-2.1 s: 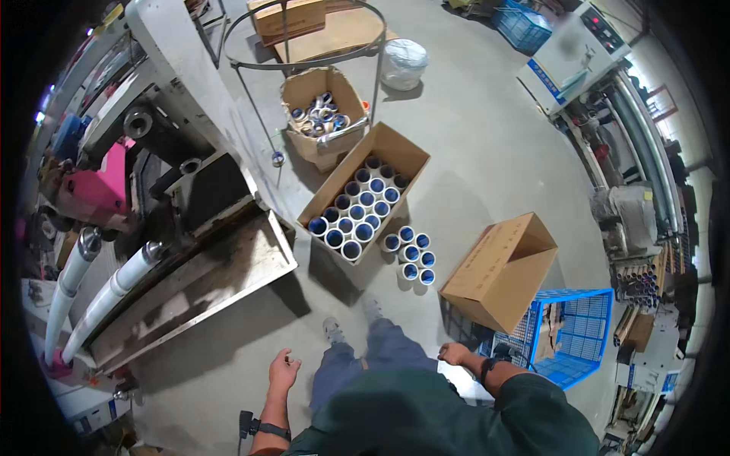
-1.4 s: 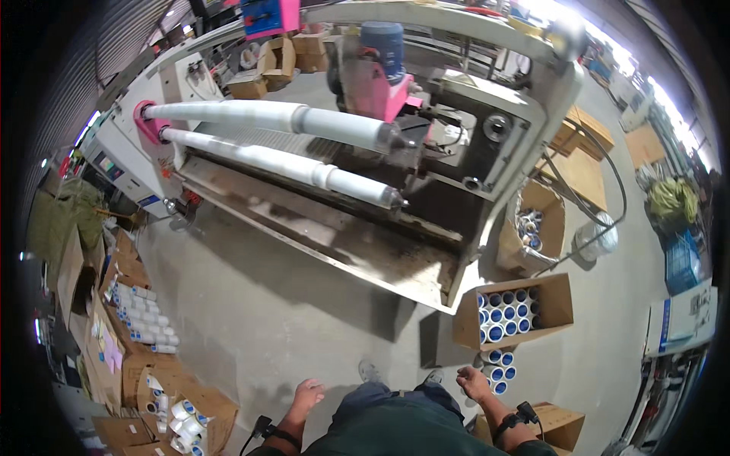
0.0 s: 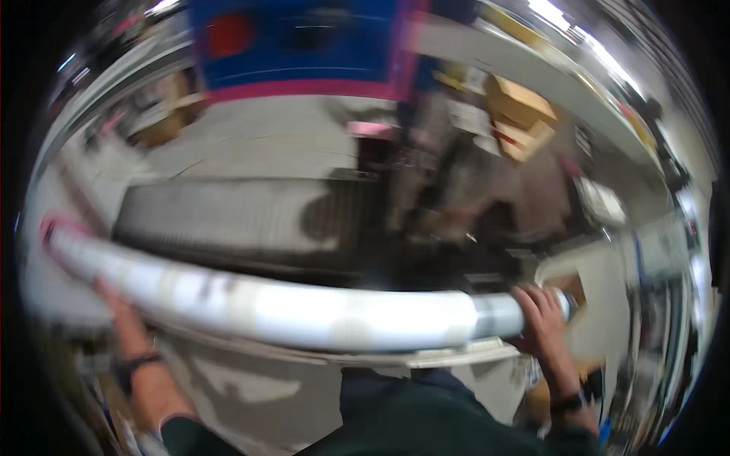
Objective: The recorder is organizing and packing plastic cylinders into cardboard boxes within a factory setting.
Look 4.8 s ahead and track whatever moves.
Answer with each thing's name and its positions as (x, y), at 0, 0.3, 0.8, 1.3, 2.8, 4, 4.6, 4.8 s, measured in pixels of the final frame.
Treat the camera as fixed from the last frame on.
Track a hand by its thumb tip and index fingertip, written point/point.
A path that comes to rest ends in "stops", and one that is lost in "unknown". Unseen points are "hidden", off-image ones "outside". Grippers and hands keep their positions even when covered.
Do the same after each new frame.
white roll with blue core: hidden hidden hidden hidden (547, 330) (580, 298) (590, 298) (602, 292)
right hand: (515, 339)/(525, 300) (517, 339)/(528, 304) (568, 341)/(586, 305) (569, 345)/(592, 305) (644, 327)/(637, 303) (641, 356)/(625, 345) (639, 352)/(626, 345) (644, 356)/(631, 348)

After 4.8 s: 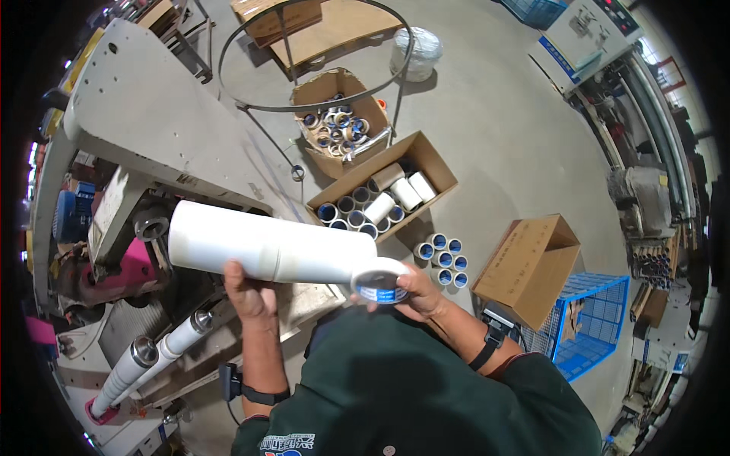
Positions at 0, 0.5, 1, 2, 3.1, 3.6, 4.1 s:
narrow white tape ring: (381, 282) (396, 287) (433, 248) (426, 263) hidden hidden hidden
white roll with blue core: (222, 241) (246, 241) (273, 250) (389, 205) hidden hidden hidden
white roll with blue core: (327, 255) (346, 266) (390, 229) (360, 195) hidden hidden hidden
left hand: (234, 263)/(239, 235) (266, 268)/(258, 240) (297, 283)/(267, 249) (299, 346)/(291, 343) (271, 400)/(268, 397) (223, 409)/(231, 404) (147, 390)/(152, 385)
right hand: (401, 276)/(362, 267) (415, 271)/(383, 282) (437, 244)/(426, 245) (422, 263)/(423, 265) (295, 336)/(289, 323) (223, 328)/(204, 313) (200, 331)/(191, 315)

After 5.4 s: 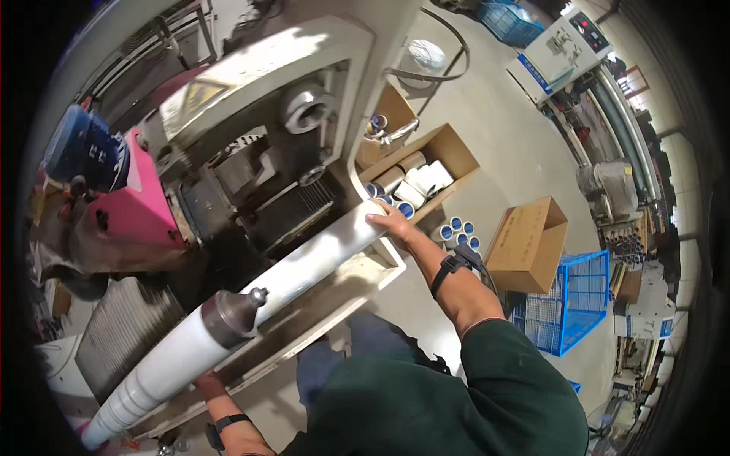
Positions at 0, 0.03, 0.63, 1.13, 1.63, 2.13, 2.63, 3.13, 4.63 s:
narrow white tape ring: hidden hidden (410, 182) (496, 139) (498, 209) (493, 215) (506, 160) (510, 156) (533, 216)
white roll with blue core: hidden hidden (369, 216) (437, 155) (431, 156) stops
white roll with blue core: hidden hidden hidden (327, 245) (368, 260) (411, 253) (411, 251) (417, 267) (409, 277)
white roll with blue core: hidden hidden hidden (344, 209) (388, 182) (463, 145) (479, 146) (499, 150) (519, 194)
left hand: (173, 364)/(177, 351) (174, 362)/(178, 349) (204, 342)/(204, 328) (366, 208)/(364, 205) (413, 219)/(407, 223) (470, 219)/(441, 201) (472, 214)/(449, 190) (476, 229)/(450, 205) (476, 253)/(443, 230)
right hand: (365, 219)/(365, 203) (368, 216)/(368, 202) (405, 182)/(400, 175) (491, 135)/(491, 131) (495, 207)/(489, 209) (492, 214)/(486, 212) (516, 158)/(496, 147) (520, 157)/(494, 149) (543, 207)/(519, 211)

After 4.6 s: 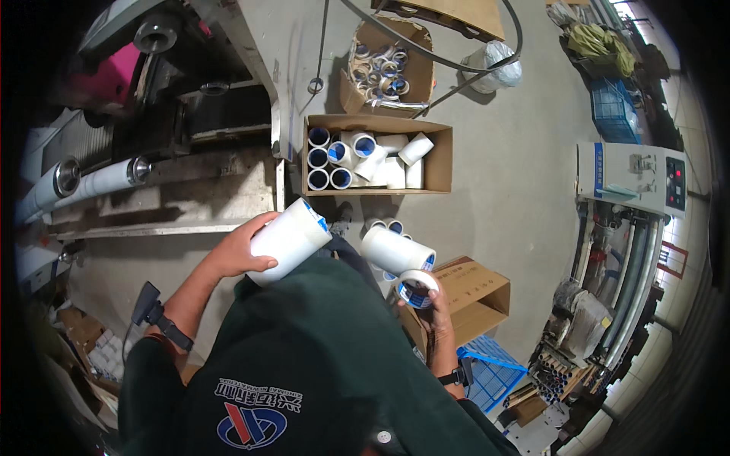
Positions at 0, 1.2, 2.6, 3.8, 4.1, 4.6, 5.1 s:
narrow white tape ring: (417, 290) (429, 110) hidden hidden hidden hidden hidden
white roll with blue core: (287, 241) (391, 157) stops
white roll with blue core: (398, 251) hidden (415, 165) (403, 144) stops
left hand: (274, 267)/(280, 216) (260, 227)/(255, 215) (295, 141)/(303, 129) stops
right hand: (434, 292)/(414, 271) (444, 135)/(447, 132) (417, 190)/(417, 190) (348, 161)/(348, 154) (348, 159)/(346, 156) (324, 148)/(327, 148) (345, 153)/(347, 154)

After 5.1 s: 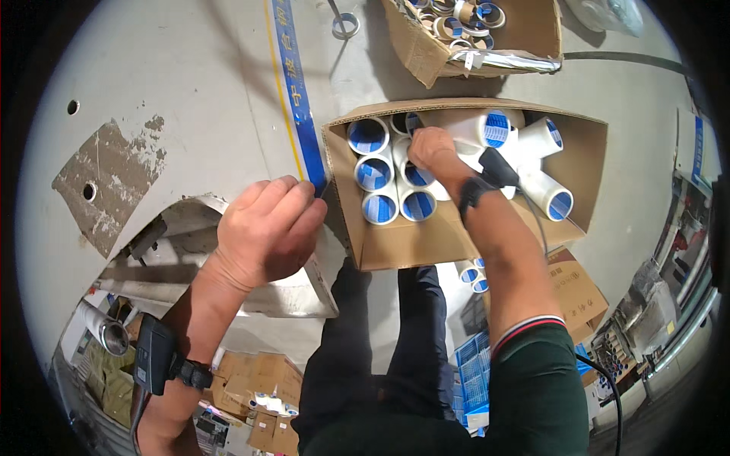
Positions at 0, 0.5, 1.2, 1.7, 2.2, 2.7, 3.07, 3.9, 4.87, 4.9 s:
white roll with blue core: (439, 179) (439, 179) (439, 179) (438, 175) (448, 162) (455, 166) stops
white roll with blue core: (485, 175) (485, 175) (485, 175) (485, 175) (485, 175) (485, 175) (474, 169) (487, 194) stops
white roll with blue core: (470, 127) (415, 129) stops
white roll with blue core: (469, 167) (469, 167) (461, 136) stops
white roll with blue core: (468, 197) (468, 197) (468, 197) (468, 197) (468, 197) (453, 196) stops
right hand: (418, 149)/(420, 145) (476, 154)/(485, 139) (453, 168)/(447, 159) (450, 166)/(447, 154) (462, 184)/(460, 170) (437, 210)/(446, 187) (466, 165)/(469, 146) (491, 223)/(490, 218) (483, 152)/(495, 146) (482, 146)/(497, 147)

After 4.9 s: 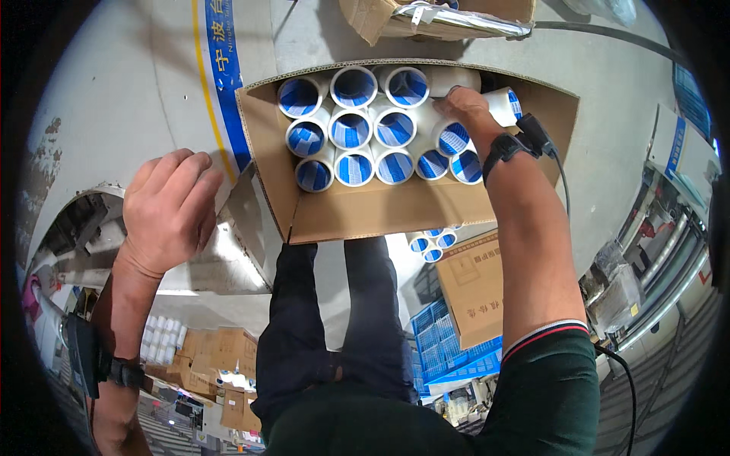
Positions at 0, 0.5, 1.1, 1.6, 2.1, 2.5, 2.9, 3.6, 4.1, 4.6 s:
white roll with blue core: (454, 80) (445, 83) stops
white roll with blue core: hidden hidden hidden (493, 140) (493, 140) (493, 140) (478, 122) stops
white roll with blue core: (502, 107) (502, 107) (502, 107) (502, 107) (486, 107) (483, 89) stops
right hand: (434, 109)/(451, 110) (456, 79)/(463, 71) (449, 106)/(459, 88) (444, 122)/(457, 108) (494, 107)/(501, 98) (460, 96)/(468, 91) (463, 124)/(464, 107) (475, 142)/(484, 131) (485, 157)/(485, 149) (495, 124)/(491, 107)

